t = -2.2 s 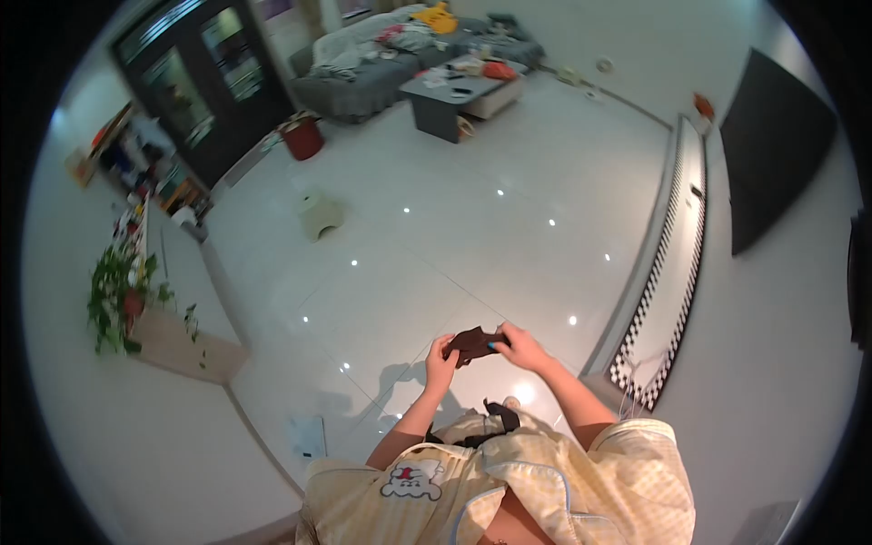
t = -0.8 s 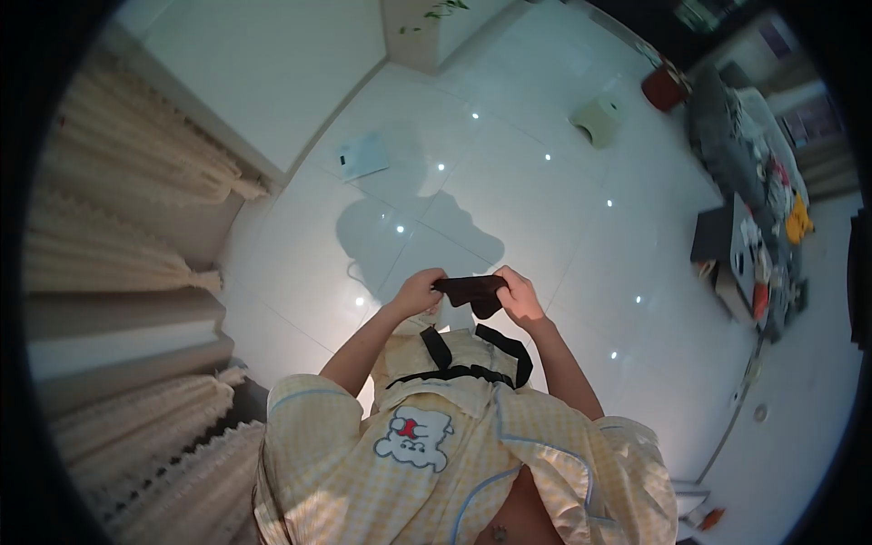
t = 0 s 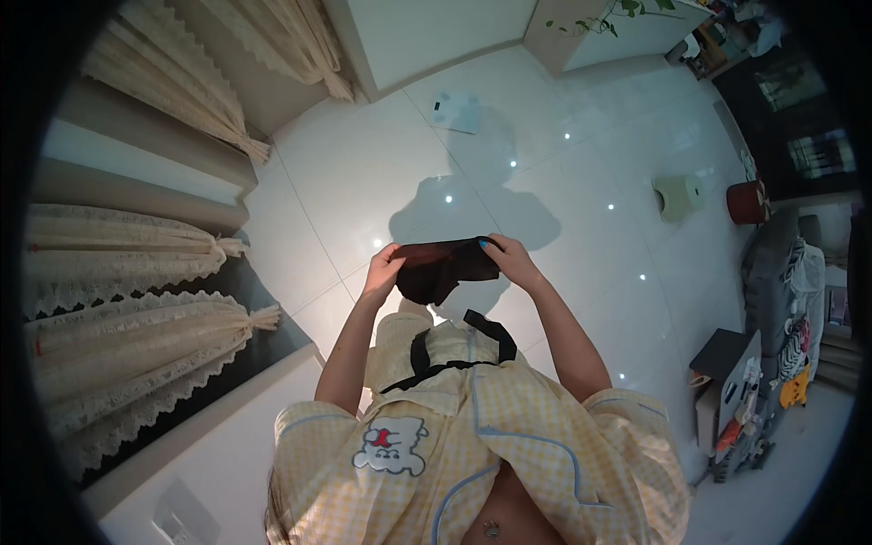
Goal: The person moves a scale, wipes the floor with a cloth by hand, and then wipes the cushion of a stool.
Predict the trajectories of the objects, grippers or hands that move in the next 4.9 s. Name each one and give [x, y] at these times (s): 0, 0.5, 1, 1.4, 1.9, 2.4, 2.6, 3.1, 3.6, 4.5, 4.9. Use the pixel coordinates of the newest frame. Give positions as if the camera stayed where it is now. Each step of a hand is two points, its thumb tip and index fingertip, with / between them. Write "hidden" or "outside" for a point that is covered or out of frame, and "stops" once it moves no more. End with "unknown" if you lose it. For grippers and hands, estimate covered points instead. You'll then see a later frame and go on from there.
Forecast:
dark brown cloth: [440, 267] [370, 191] [376, 155] [415, 88] [456, 69] [434, 83] [442, 104] [457, 173] [457, 178] [446, 113] [441, 91]
pale blue glass bathroom scale: [456, 112] [456, 112] [456, 112] [456, 112] [456, 112] [456, 112] [456, 112] [456, 112] [459, 114] [425, 104] [420, 110]
left hand: [406, 254]/[410, 254] [339, 203]/[345, 196] [340, 156]/[349, 149] [381, 87]/[385, 85] [426, 63]/[428, 66] [413, 72]/[413, 75] [420, 86]/[418, 91] [424, 125]/[421, 129] [443, 113]/[438, 118] [411, 112]/[409, 109] [406, 119]/[404, 115]
right hand: [483, 246]/[482, 248] [409, 195]/[409, 194] [413, 140]/[412, 141] [446, 90]/[444, 93] [484, 81]/[485, 82] [456, 99]/[454, 100] [461, 108]/[458, 109] [473, 180]/[472, 185] [474, 181]/[477, 182] [458, 114]/[455, 97] [449, 97]/[438, 96]

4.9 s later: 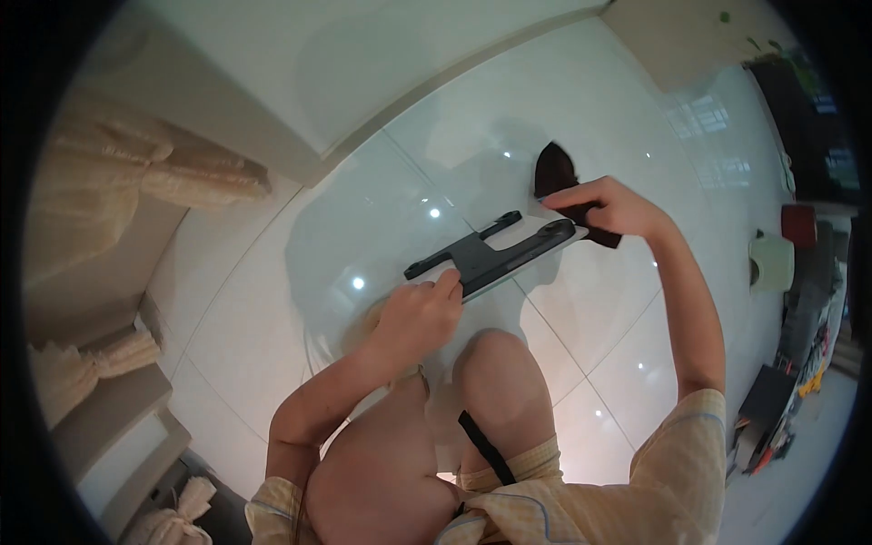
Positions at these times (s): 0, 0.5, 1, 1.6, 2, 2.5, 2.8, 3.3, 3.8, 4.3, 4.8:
dark brown cloth: [561, 184] [651, 196] [588, 190] [566, 193] [546, 206] [457, 294] [402, 342] [415, 260] [421, 252] [488, 261] [636, 287]
pale blue glass bathroom scale: [493, 256] [343, 264] [245, 314] [245, 306] [243, 303] [246, 280] stops
left hand: [452, 303]/[444, 293] [311, 326]/[302, 323] [244, 368]/[250, 353] [245, 354]/[250, 342] [244, 348]/[253, 345] [322, 301]/[295, 276] [359, 342]/[366, 319] [388, 246]/[375, 206] [384, 307]/[357, 256] [374, 243]/[372, 220] [393, 196]/[392, 176]
right hand: [598, 218]/[554, 204] [680, 156]/[669, 127] [681, 140]/[682, 128] [642, 145]/[627, 135] [607, 166]/[586, 158] [470, 264]/[455, 262] [427, 346]/[412, 340] [474, 306]/[481, 294] [370, 290]/[369, 251] [484, 281]/[478, 249] [659, 302]/[655, 287]

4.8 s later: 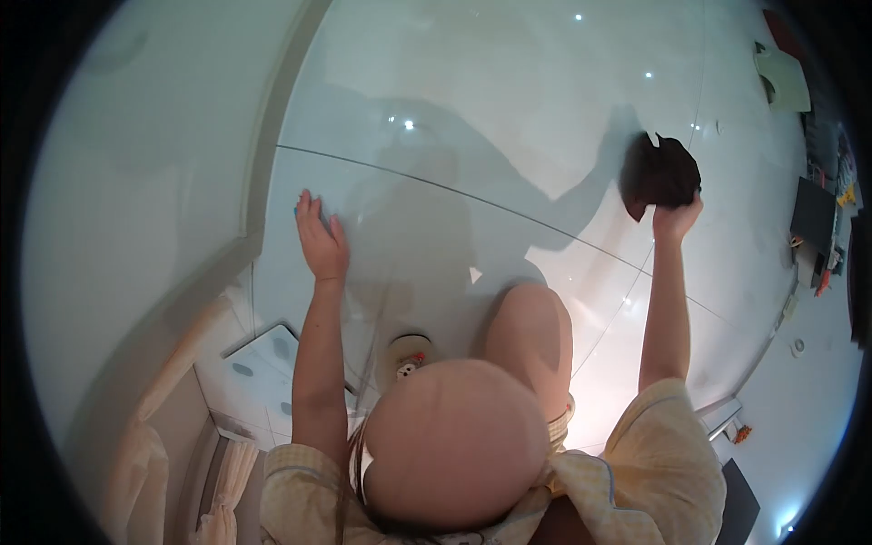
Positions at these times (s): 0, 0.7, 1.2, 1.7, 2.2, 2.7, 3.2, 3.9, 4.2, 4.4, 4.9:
dark brown cloth: [662, 173] [390, 194] [642, 157] [563, 252] [568, 245] [587, 229] [624, 140] [374, 99] [629, 154] [670, 177] [341, 115]
left hand: [333, 218]/[318, 199] [305, 232]/[292, 211] [319, 228]/[309, 209] [328, 225]/[315, 207] stops
right hand: [695, 190]/[684, 168] [388, 252]/[362, 240] [651, 172]/[671, 147] [536, 312]/[524, 300] [541, 293]/[525, 285] [582, 248]/[589, 222] [645, 149]/[662, 132] [377, 150]/[359, 118] [615, 185]/[629, 158] [685, 186]/[695, 182] [327, 191]/[300, 153]

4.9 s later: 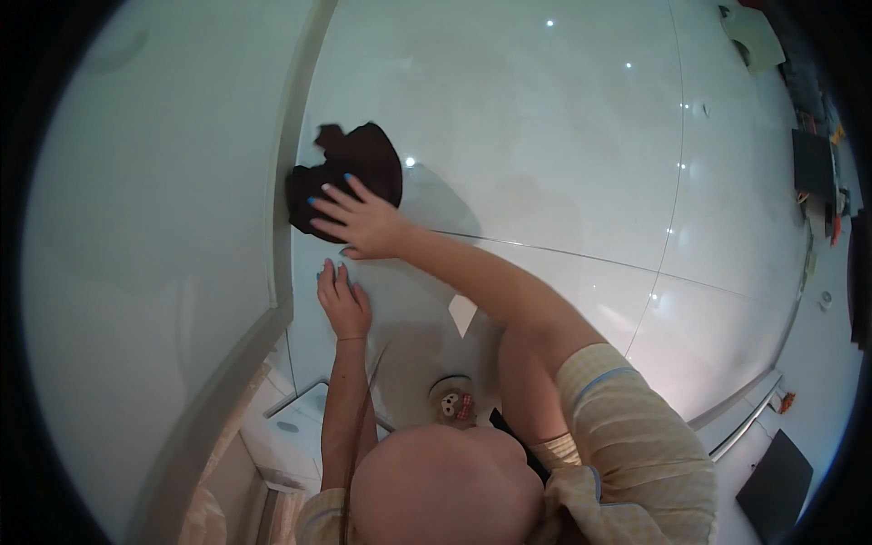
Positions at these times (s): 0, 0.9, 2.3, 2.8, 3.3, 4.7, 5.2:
dark brown cloth: [347, 181] [676, 149] [632, 113] [471, 63] [506, 158] [624, 201] [624, 200]
left hand: [354, 284]/[341, 266] [353, 285]/[340, 267] [357, 286]/[341, 267] [358, 286]/[341, 265] [356, 285]/[342, 265] [342, 164]/[317, 191] [338, 177]/[316, 200]
right hand: [348, 255]/[316, 224] [704, 139]/[686, 132] [660, 130]/[650, 132] [394, 76]/[404, 40] [501, 221]/[485, 189] [578, 202]/[603, 179] [578, 205]/[602, 183]

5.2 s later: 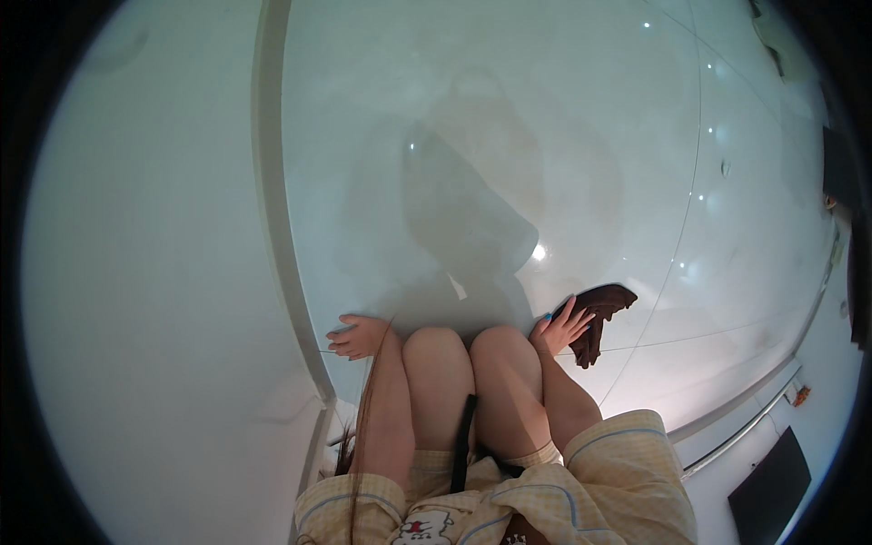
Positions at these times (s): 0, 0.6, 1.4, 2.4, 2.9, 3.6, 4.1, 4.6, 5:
dark brown cloth: [594, 313] [594, 315] [394, 273] [675, 234] [324, 166] [598, 85] [657, 142] [302, 226] [292, 157]
right hand: [548, 317]/[575, 296] [546, 319]/[574, 298] [378, 320]/[348, 313] [691, 237]/[704, 229] [294, 221]/[290, 172] [570, 90]/[582, 64] [662, 146]/[681, 137] [305, 274]/[299, 230] [289, 203]/[289, 152]

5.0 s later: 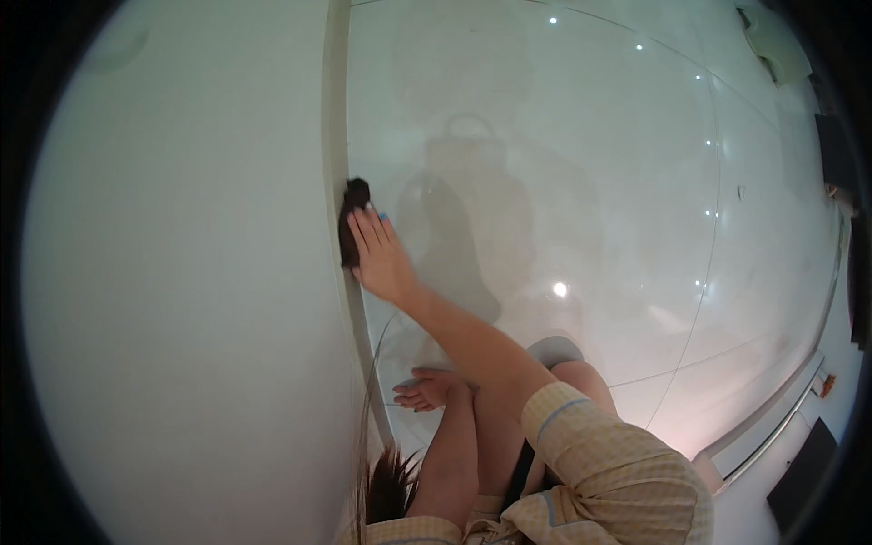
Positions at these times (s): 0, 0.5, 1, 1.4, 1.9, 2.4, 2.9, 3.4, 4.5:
dark brown cloth: [354, 221] [559, 88] [741, 189] [532, 216] [469, 172] [654, 171] [606, 197] [372, 144] [619, 140]
right hand: [353, 266]/[353, 216] [558, 123]/[570, 89] [754, 204]/[756, 195] [537, 305]/[521, 276] [409, 226]/[403, 180] [625, 161]/[636, 146] [584, 253]/[598, 213] [351, 174]/[350, 128] [606, 144]/[610, 126]

